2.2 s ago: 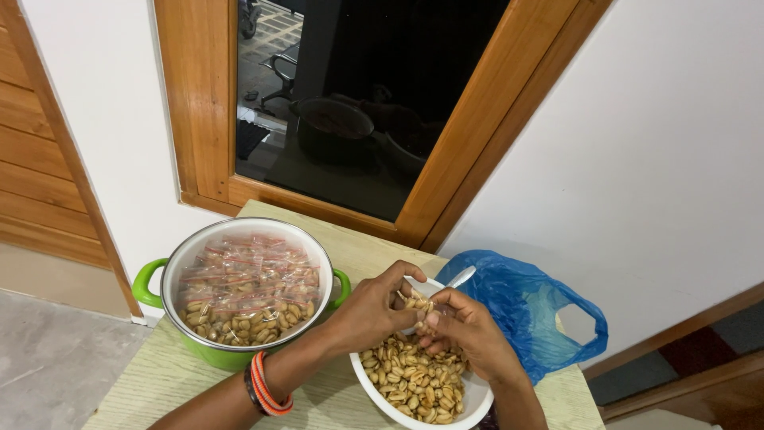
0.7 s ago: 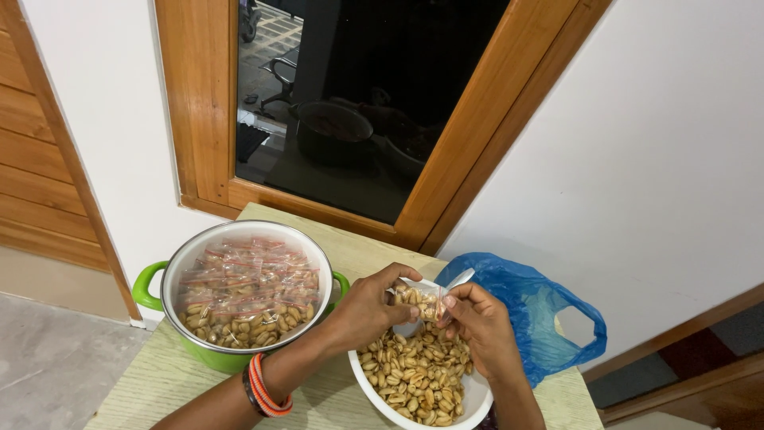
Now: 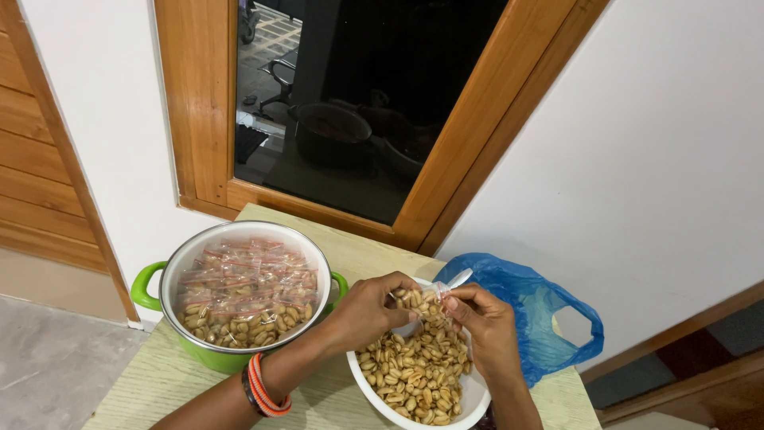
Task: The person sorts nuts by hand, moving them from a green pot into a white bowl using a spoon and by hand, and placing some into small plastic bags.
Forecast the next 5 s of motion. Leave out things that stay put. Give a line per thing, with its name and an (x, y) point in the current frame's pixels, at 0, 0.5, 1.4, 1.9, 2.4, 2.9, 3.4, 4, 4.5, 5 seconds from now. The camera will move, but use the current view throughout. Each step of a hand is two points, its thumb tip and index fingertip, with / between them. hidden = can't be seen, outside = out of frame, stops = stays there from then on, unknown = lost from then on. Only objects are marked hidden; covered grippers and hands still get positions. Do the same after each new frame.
small clear bag filled with nuts: (421, 303) (422, 304) (424, 317) (430, 317) (321, 268) (281, 308) (247, 314) (259, 319) (273, 319) (265, 324)
left hand: (415, 314)/(418, 298) (415, 313)/(419, 294) (422, 311)/(427, 302) (422, 307)/(419, 311) (331, 253)/(337, 253) (280, 300)/(284, 301) (233, 319)/(236, 320) (244, 334)/(241, 332) (261, 331)/(257, 331) (261, 316)/(250, 324)
right hand: (447, 302)/(445, 299) (444, 302)/(450, 286) (434, 306)/(434, 301) (449, 299)/(441, 294) (454, 293)/(445, 289) (517, 278)/(512, 271) (518, 275)/(513, 271) (514, 277)/(509, 272) (510, 278)/(505, 272) (516, 277)/(511, 271)

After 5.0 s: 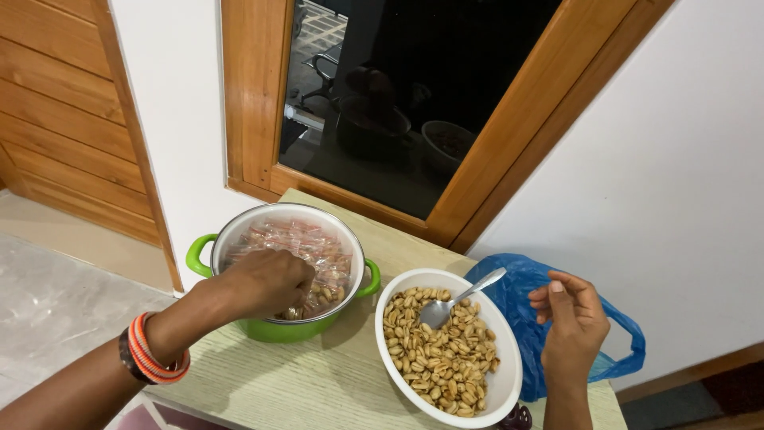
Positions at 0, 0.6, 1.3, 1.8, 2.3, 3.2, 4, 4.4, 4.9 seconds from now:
small empty clear zip bag: hidden hidden hidden hidden hidden hidden (535, 306) (541, 298) (464, 298)
left hand: (297, 296)/(287, 302) (321, 311)/(336, 240) (317, 294)/(327, 249) (415, 318)/(431, 281) (453, 336)/(463, 310) (448, 327)/(455, 312) (446, 327)/(453, 314) (453, 321)/(456, 302) (452, 297)/(452, 289)
right hand: (555, 281)/(550, 275) (594, 302)/(584, 292) (526, 329)/(516, 315) (512, 319)/(509, 309) (521, 313)/(516, 297) (512, 305)/(513, 297) (543, 307)/(537, 305) (548, 296)/(551, 299) (507, 290)/(466, 276)

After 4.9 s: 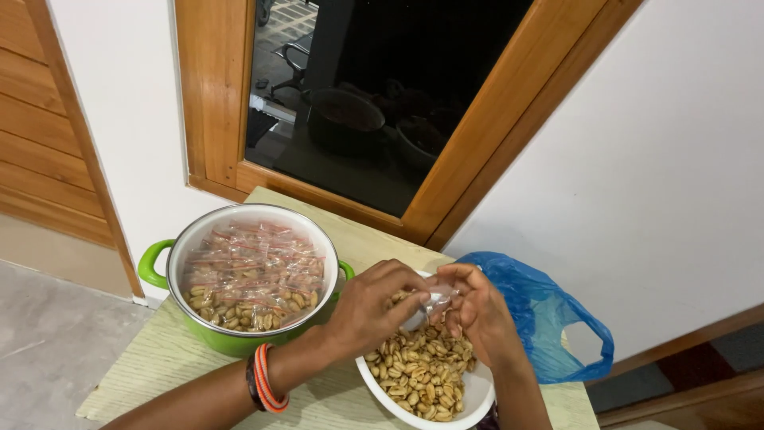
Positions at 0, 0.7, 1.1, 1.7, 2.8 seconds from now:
small empty clear zip bag: (438, 297) (436, 281) (426, 291) (428, 300) (421, 295)
left hand: (426, 297)/(426, 288) (415, 282)/(409, 286) (425, 300)/(426, 303) (437, 309)/(421, 312) (425, 302)/(417, 311)
right hand: (481, 288)/(439, 274) (465, 279)/(469, 277) (434, 304)/(429, 293) (430, 307)/(424, 306) (426, 311)/(423, 310)

